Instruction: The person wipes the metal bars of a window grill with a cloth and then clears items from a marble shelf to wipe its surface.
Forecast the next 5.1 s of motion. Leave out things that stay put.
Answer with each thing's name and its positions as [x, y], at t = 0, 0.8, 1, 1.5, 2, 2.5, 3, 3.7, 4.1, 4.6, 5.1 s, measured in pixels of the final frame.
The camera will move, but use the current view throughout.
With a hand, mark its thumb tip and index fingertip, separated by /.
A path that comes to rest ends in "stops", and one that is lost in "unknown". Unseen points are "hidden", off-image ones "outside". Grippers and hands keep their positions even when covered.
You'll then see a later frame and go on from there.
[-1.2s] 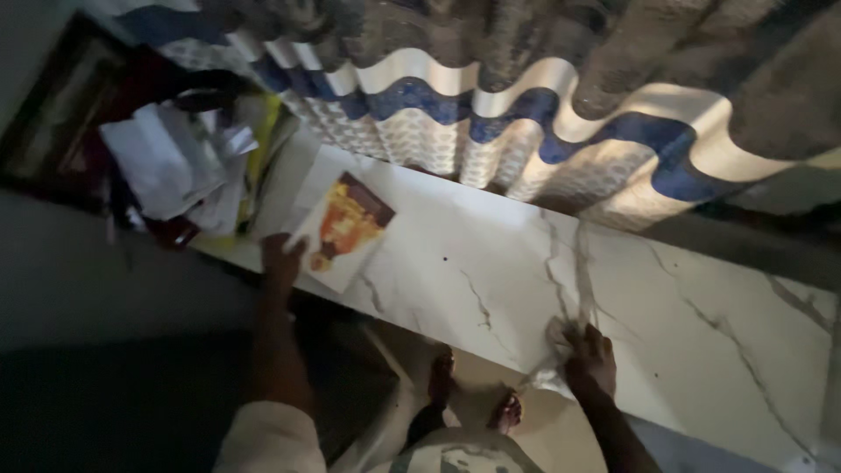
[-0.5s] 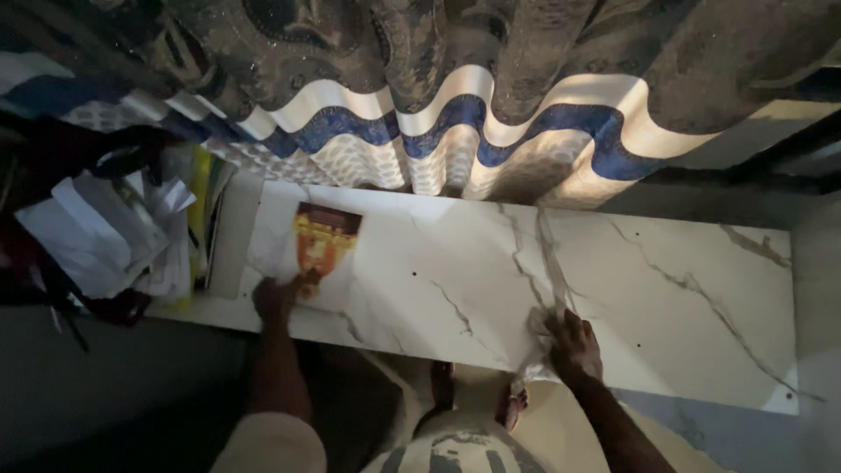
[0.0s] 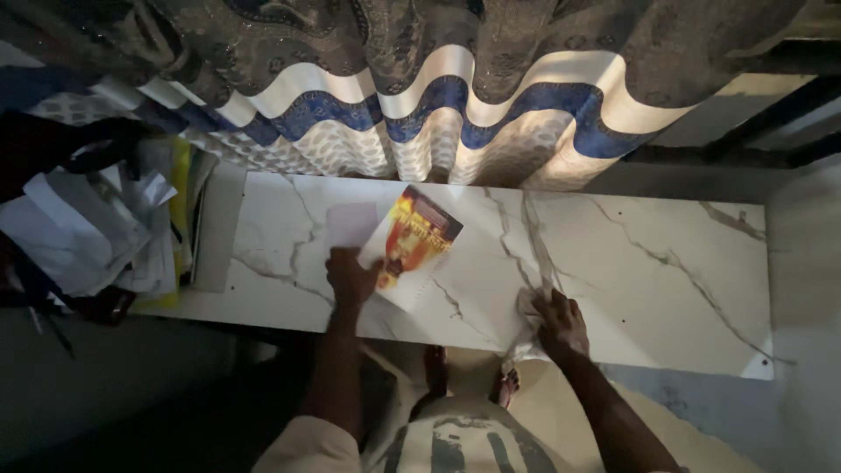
spiral notebook with orange picture cover: [411, 246] [412, 225] [415, 226] [407, 233] [426, 229] [170, 199] [57, 248] [62, 238] stops
whitish wiping cloth: [532, 322] [536, 313] [540, 312] [544, 314] [549, 303] [547, 305] [412, 341] [362, 351] [330, 295] [273, 235] [411, 204]
left hand: [381, 265]/[360, 255] [385, 245]/[370, 234] [386, 258]/[380, 246] [381, 259]/[364, 246] [410, 255]/[384, 243] [166, 265]/[142, 260] [106, 262]/[54, 262] [401, 270]/[399, 260] [193, 197]/[170, 186] [86, 222]/[26, 200] [298, 263]/[270, 243]
right hand: [546, 325]/[535, 301] [550, 315]/[539, 288] [553, 317]/[541, 289] [556, 315]/[543, 289] [554, 307]/[550, 277] [548, 300]/[542, 275] [424, 319]/[404, 308] [386, 356]/[362, 340] [344, 288]/[321, 275] [241, 291]/[230, 239] [384, 233]/[399, 191]

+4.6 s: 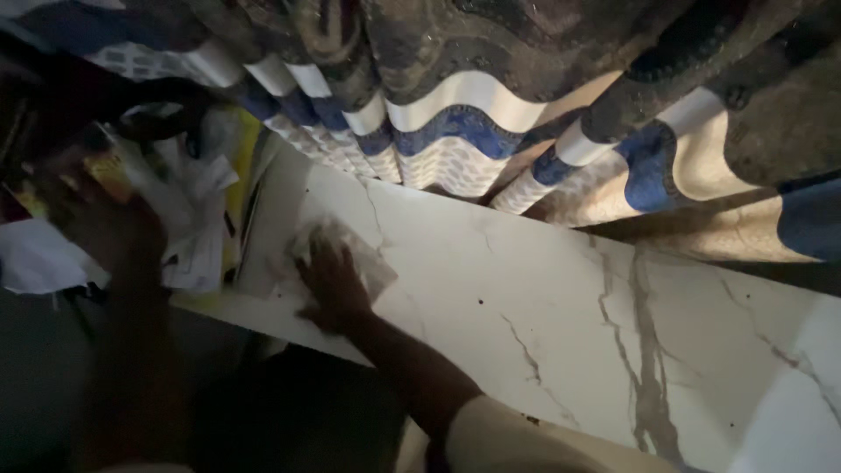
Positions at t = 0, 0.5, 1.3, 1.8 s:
whitish wiping cloth: [342, 263] [499, 260] [456, 340] outside
left hand: [145, 209]/[88, 178] [368, 305]/[343, 279] [405, 311]/[363, 286] [549, 379]/[534, 327]
right hand: [297, 320]/[297, 260] [462, 285]/[489, 243] [431, 347]/[422, 316] [716, 449]/[739, 432]

